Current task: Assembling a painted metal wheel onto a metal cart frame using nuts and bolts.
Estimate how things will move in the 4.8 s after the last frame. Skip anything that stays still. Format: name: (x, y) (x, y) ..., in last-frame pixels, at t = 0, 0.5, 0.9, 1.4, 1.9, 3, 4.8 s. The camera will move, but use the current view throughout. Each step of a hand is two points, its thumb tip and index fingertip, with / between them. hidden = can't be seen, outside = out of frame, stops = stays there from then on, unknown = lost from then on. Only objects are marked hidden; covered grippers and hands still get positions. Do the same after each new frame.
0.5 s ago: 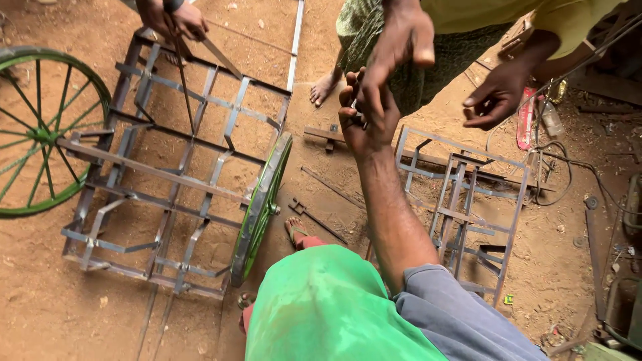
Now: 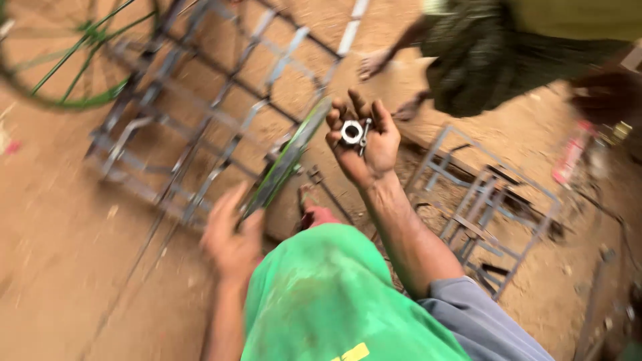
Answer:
silver hex nut: (351, 131) (124, 230) (83, 288) (49, 311) (54, 343) (109, 52) outside
thin metal locking pin: (365, 136) (140, 235) (100, 290) (86, 282) hidden hidden hidden
left hand: (247, 212)/(234, 194) (114, 209)/(132, 194) (59, 284)/(74, 273) (29, 309)/(48, 304) (25, 339)/(49, 331) (117, 69)/(132, 47) outside
right hand: (379, 101)/(355, 91) (153, 212)/(105, 203) (60, 292)/(54, 279) (77, 317)/(66, 309) (44, 325)/(50, 321) (173, 100)/(189, 113) unknown

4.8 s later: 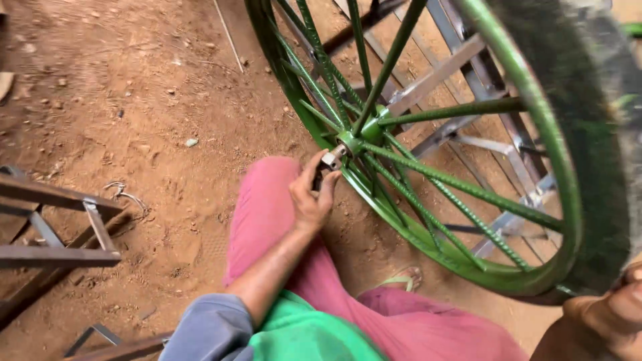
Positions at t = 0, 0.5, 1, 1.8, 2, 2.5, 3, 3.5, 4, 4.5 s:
silver hex nut: (331, 160) (324, 150) (332, 151) (332, 149) (331, 147) (334, 150) (343, 149) (347, 141) (343, 140) (346, 133)
left hand: (337, 167)/(328, 149) (330, 161)/(322, 140) (338, 166)/(326, 142) (319, 158)/(311, 134) (325, 161)/(319, 143) (320, 160)/(321, 146) (310, 156)/(330, 131) (316, 176)/(344, 165) (309, 173)/(331, 159) (314, 152)/(331, 146)

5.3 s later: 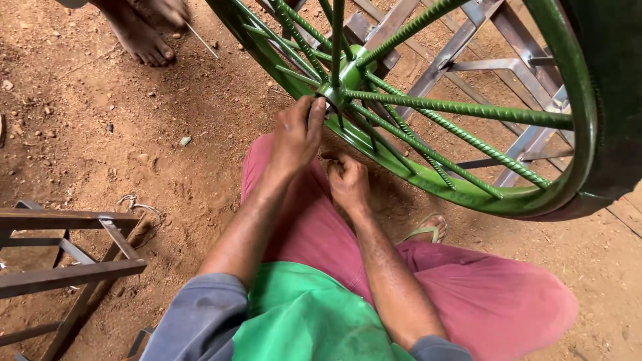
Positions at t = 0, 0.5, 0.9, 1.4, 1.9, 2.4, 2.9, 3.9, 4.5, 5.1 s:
silver hex nut: (320, 104) (322, 106) (313, 104) (316, 110) (316, 111) (319, 113) (313, 109) (311, 127) (312, 124) (307, 137)
left hand: (321, 102)/(320, 114) (299, 112)/(310, 120) (292, 140)/(298, 125) (329, 141)/(301, 116) (307, 119)/(310, 117) (306, 101)/(320, 118) (300, 105)/(312, 122) (324, 125)/(311, 127) (302, 111)/(302, 117) (303, 130)/(316, 146)
right hand: (333, 163)/(326, 153) (336, 160)/(331, 152) (336, 158)/(332, 151) (335, 160)/(327, 155) (337, 159)/(330, 150) (337, 160)/(329, 152) (327, 148)/(332, 138) (334, 159)/(338, 134) (329, 150)/(333, 135) (334, 147)/(335, 133)

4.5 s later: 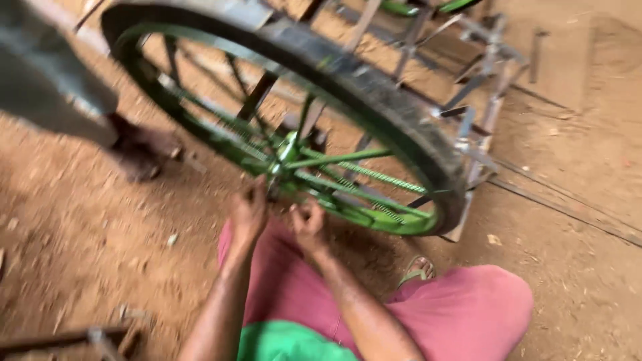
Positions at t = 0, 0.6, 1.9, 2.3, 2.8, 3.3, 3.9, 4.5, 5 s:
left hand: (259, 180)/(263, 185) (263, 195)/(279, 206) (277, 202)/(273, 190) (278, 192)/(269, 184) (274, 189)/(262, 180) (275, 190)/(264, 182) (274, 186)/(259, 176) (273, 192)/(258, 180) (277, 190)/(266, 178)
right hand: (292, 208)/(295, 195) (295, 204)/(295, 193) (285, 201)/(288, 188) (286, 192)/(290, 184) (285, 197)/(288, 189) (284, 195)/(285, 187) (281, 192)/(272, 191) (281, 188)/(271, 192) (290, 190)/(280, 191)

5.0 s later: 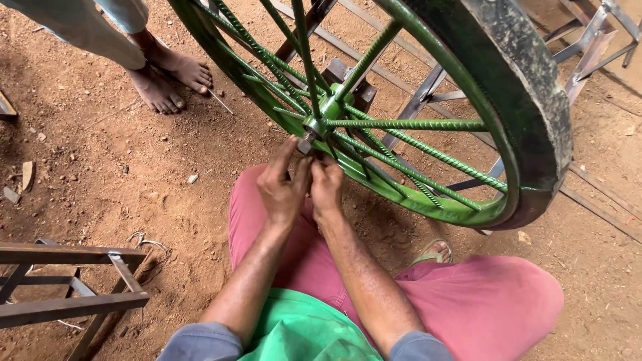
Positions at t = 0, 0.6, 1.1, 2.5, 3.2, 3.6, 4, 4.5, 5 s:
silver hex nut: (305, 146) (303, 138) (302, 140) (311, 133) (311, 136) (310, 134) (312, 131) (307, 134) (306, 137)
left hand: (303, 155)/(292, 140) (279, 154)/(280, 137) (284, 172)/(298, 156) (278, 166)/(299, 149) (299, 137)/(310, 155) (305, 174)/(306, 153) (327, 175)/(330, 165) (329, 181)/(325, 173) (317, 154)/(298, 136)
right hand: (317, 157)/(305, 156) (319, 156)/(321, 152) (339, 155)/(326, 160) (337, 159)/(326, 166) (332, 160)/(325, 171) (334, 159)/(328, 169) stops

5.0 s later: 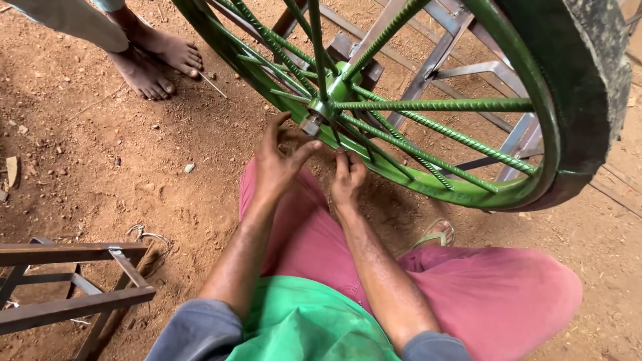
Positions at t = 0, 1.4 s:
left hand: (322, 145)/(301, 127) (293, 121)/(299, 126)

